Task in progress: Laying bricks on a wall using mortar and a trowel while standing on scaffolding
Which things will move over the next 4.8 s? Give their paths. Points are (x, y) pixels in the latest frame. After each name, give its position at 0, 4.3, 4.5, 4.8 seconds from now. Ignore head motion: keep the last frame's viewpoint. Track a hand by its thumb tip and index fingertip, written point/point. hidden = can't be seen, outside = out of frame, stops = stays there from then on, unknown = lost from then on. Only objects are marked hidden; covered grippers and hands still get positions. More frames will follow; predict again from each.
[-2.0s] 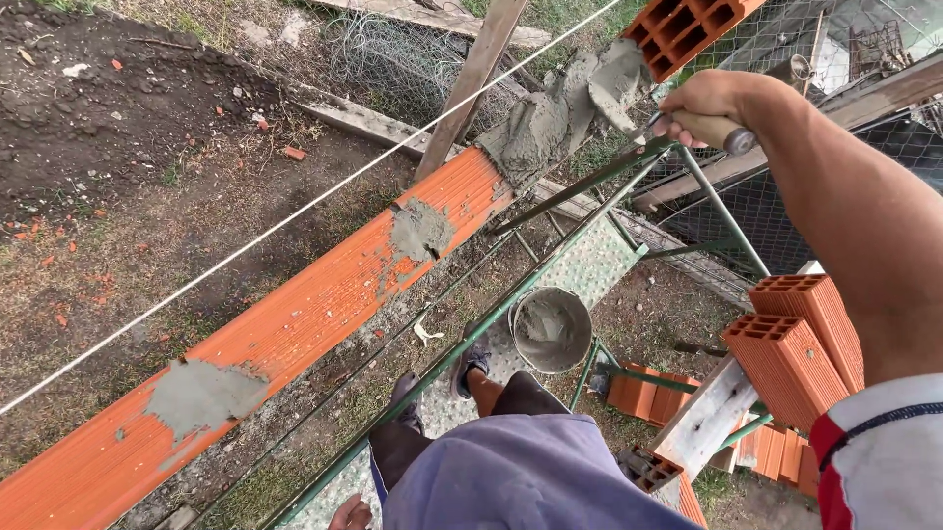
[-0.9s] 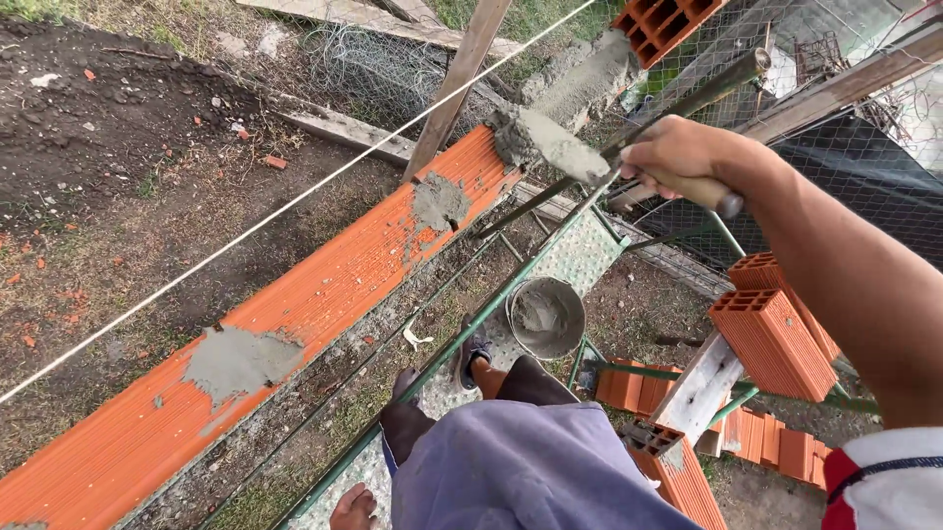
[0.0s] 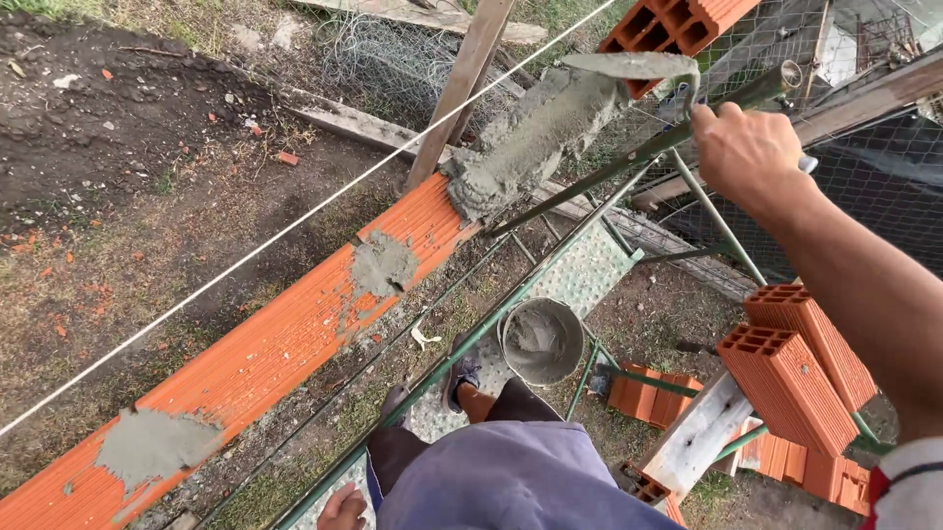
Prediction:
steel trowel with wooden handle: (666, 69) (637, 183) (573, 193) (477, 229)
right hand: (703, 131)/(710, 121) (671, 210)/(661, 230) (569, 232)/(563, 249) (474, 268)/(464, 286)

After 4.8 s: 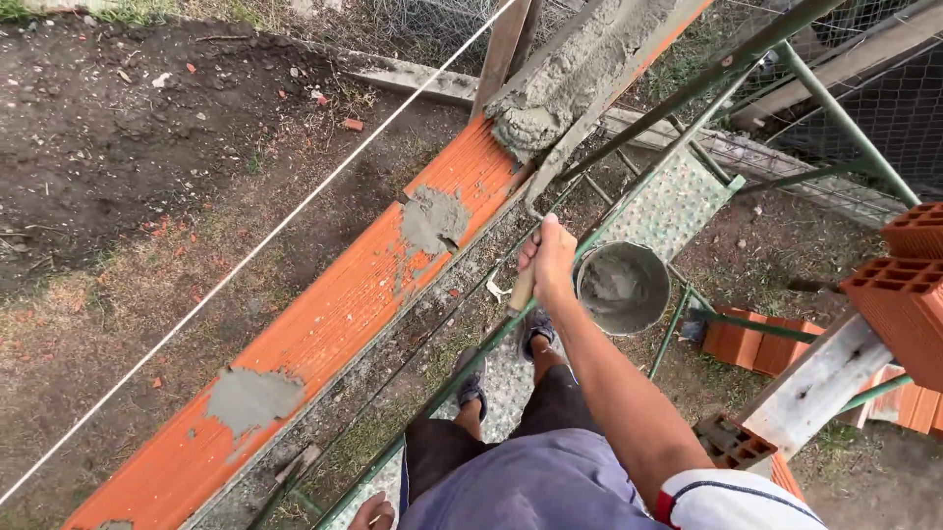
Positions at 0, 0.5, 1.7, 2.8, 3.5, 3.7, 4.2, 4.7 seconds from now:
steel trowel with wooden handle: (548, 174) (598, 259) (791, 2) outside (855, 25) (852, 79) (854, 96) (821, 9)
left hand: (392, 502)/(386, 488) (399, 461)/(390, 439) unknown
right hand: (548, 217)/(538, 239) (598, 313)/(583, 317) (824, 94)/(812, 120) (850, 61)/(842, 61) (856, 116)/(863, 86) (852, 161)/(861, 133) (856, 181)/(864, 154) (825, 98)/(829, 92)

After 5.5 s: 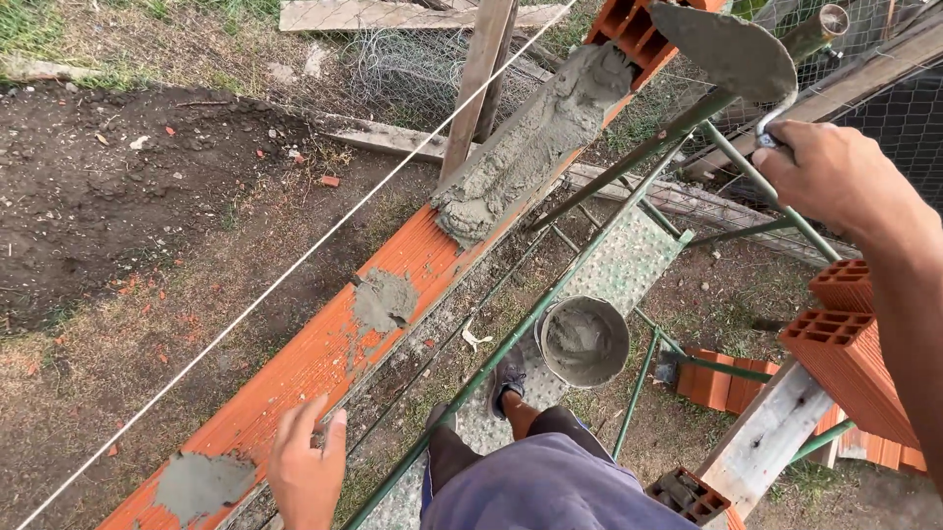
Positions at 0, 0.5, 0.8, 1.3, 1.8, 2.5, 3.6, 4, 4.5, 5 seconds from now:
steel trowel with wooden handle: (754, 74) (667, 158) (668, 141) (676, 108) (697, 146) (540, 196) (660, 118) (615, 160) (590, 200) (579, 233)
left hand: (343, 417)/(327, 398) (366, 445)/(352, 423) (380, 446)/(364, 425) (404, 430)/(388, 410) (411, 440)/(396, 416) (381, 503)/(367, 481) (292, 410)/(250, 384) (301, 413)/(261, 383) stops
right hand: (766, 151)/(788, 176) (680, 241)/(686, 210) (689, 199)/(700, 189) (698, 157)/(706, 156) (744, 204)/(719, 207) (550, 247)/(536, 265) (631, 216)/(648, 228) (587, 276)/(606, 273) (556, 332)/(568, 297) (542, 390)/(557, 346)

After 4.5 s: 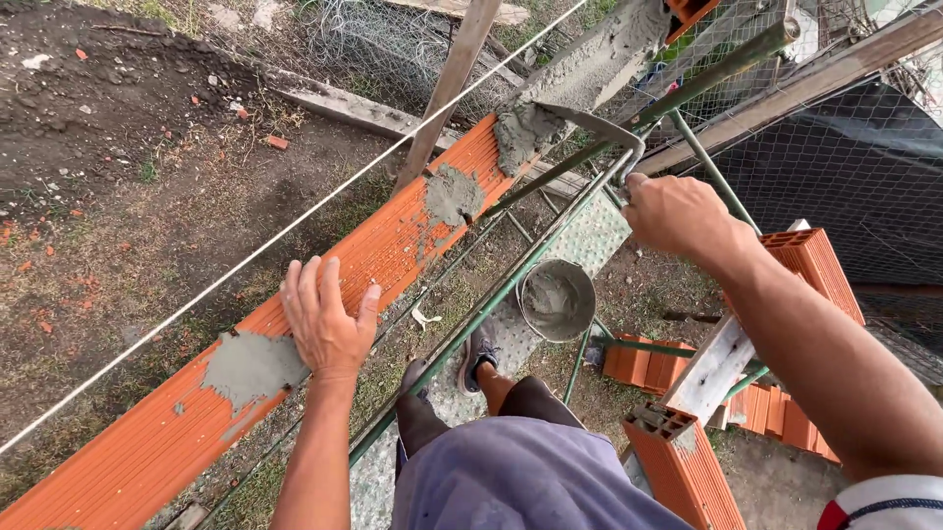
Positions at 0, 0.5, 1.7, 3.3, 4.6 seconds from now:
steel trowel with wooden handle: (616, 135) (604, 164) (532, 296) stops
hollow orange brick with mortar patches: (682, 471) (682, 471) (682, 471) (705, 383) (635, 16)
left hand: (378, 286)/(336, 259) (372, 285)/(333, 259) (487, 348)/(460, 345) (656, 371)/(629, 346) (614, 70)/(549, 52)
right hand: (633, 210)/(633, 189) (625, 254)/(628, 226) (600, 372)/(592, 365) unknown

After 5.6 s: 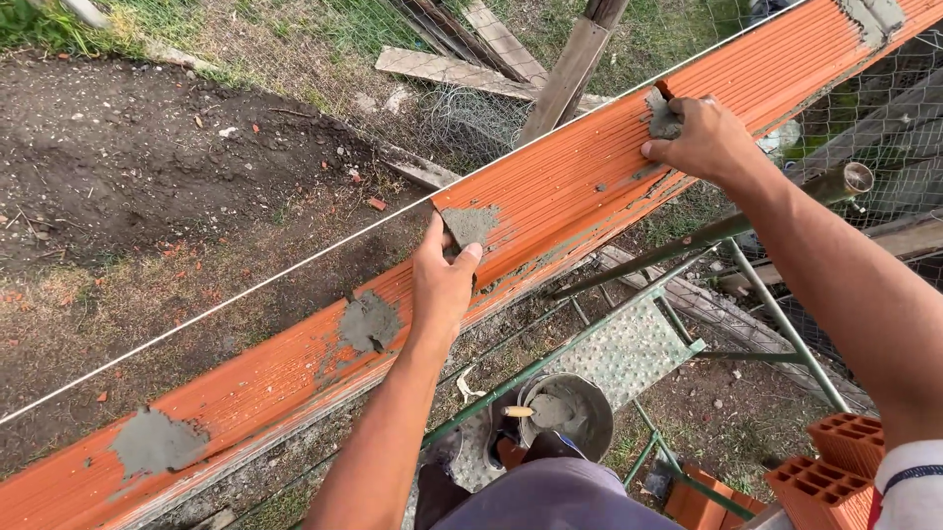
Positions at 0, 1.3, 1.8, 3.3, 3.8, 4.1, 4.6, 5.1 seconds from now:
steel trowel with wooden handle: (542, 411) (542, 411) (542, 411) (542, 411) (542, 411) (554, 413) (642, 447) (771, 292)
hollow orange brick with mortar patches: (557, 184) (571, 175) (563, 175) hidden hidden (241, 149) (496, 174) (595, 165)
left hand: (474, 246)/(439, 210) (501, 272)/(500, 211) (499, 269)/(492, 211) unknown
right hand: (642, 149)/(659, 131) (570, 325)/(594, 300) (527, 250)/(569, 231) (511, 431)/(505, 440) (519, 400)/(499, 411) (528, 414)/(516, 413) (619, 457)/(607, 464) (702, 311)/(669, 340)

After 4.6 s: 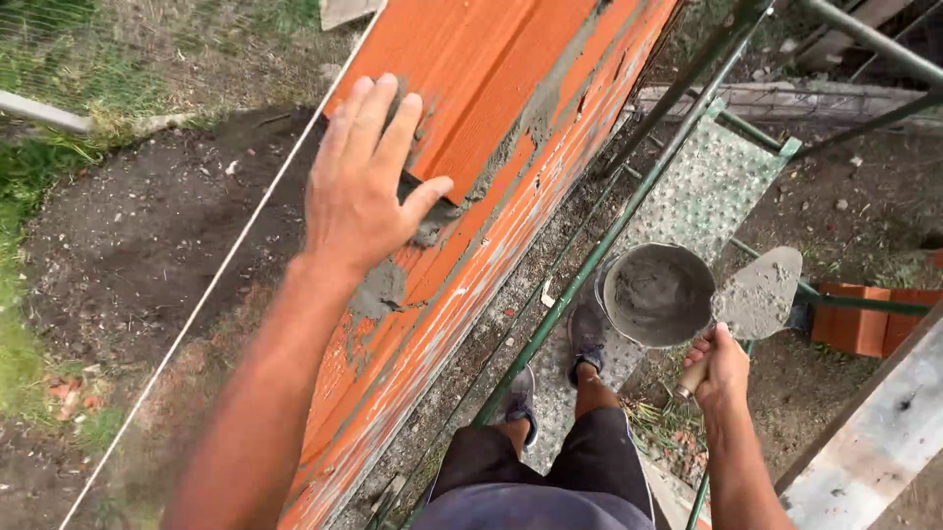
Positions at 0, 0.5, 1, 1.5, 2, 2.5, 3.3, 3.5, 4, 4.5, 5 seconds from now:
steel trowel with wooden handle: (748, 306) (853, 18) outside outside outside (712, 126) (549, 188) (509, 250) (780, 288) (655, 182) (648, 96)
hollow orange brick with mortar patches: (457, 81) (555, 2) (563, 2) (570, 12) (550, 20) (542, 34) (488, 67) (488, 63) (475, 48) (486, 43) (470, 72)
left hand: (445, 185)/(408, 107) (453, 215)/(328, 150) (461, 202)/(329, 138) (468, 200)/(337, 138) (462, 203)/(334, 136) (460, 213)/(333, 142) (460, 201)/(321, 131) (463, 198)/(324, 130) (460, 197)/(329, 131) (461, 198)/(329, 132) (459, 215)/(331, 151)
right hand: (721, 329)/(710, 341) (727, 111)/(694, 178) (233, 37)/(277, 80) (232, 27)/(287, 66) outside/(334, 6) (651, 171)/(635, 179) (497, 240)/(489, 250) (460, 306)/(451, 314) (698, 340)/(689, 316) (597, 227)/(592, 219) (643, 150)/(625, 163)

